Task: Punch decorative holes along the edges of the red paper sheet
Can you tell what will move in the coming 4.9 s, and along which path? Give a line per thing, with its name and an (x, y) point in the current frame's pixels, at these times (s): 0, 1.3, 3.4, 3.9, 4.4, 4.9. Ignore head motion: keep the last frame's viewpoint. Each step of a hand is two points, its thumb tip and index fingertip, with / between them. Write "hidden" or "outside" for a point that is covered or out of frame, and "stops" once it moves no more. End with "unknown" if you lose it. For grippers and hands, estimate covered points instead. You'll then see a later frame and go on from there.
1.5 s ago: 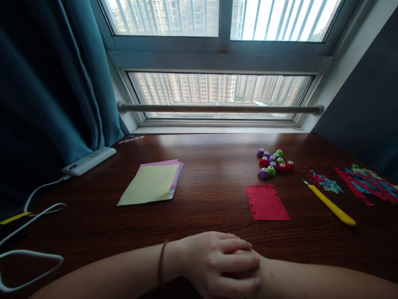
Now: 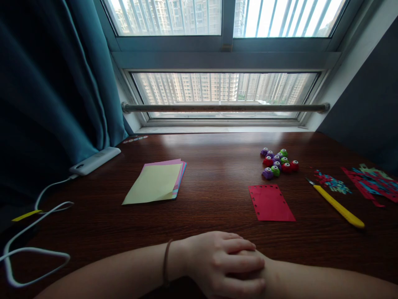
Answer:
right hand: (242, 243)/(257, 238) (243, 241)/(260, 241) (240, 240)/(261, 240) (244, 243)/(263, 244) (242, 242)/(260, 243) (245, 242)/(260, 242)

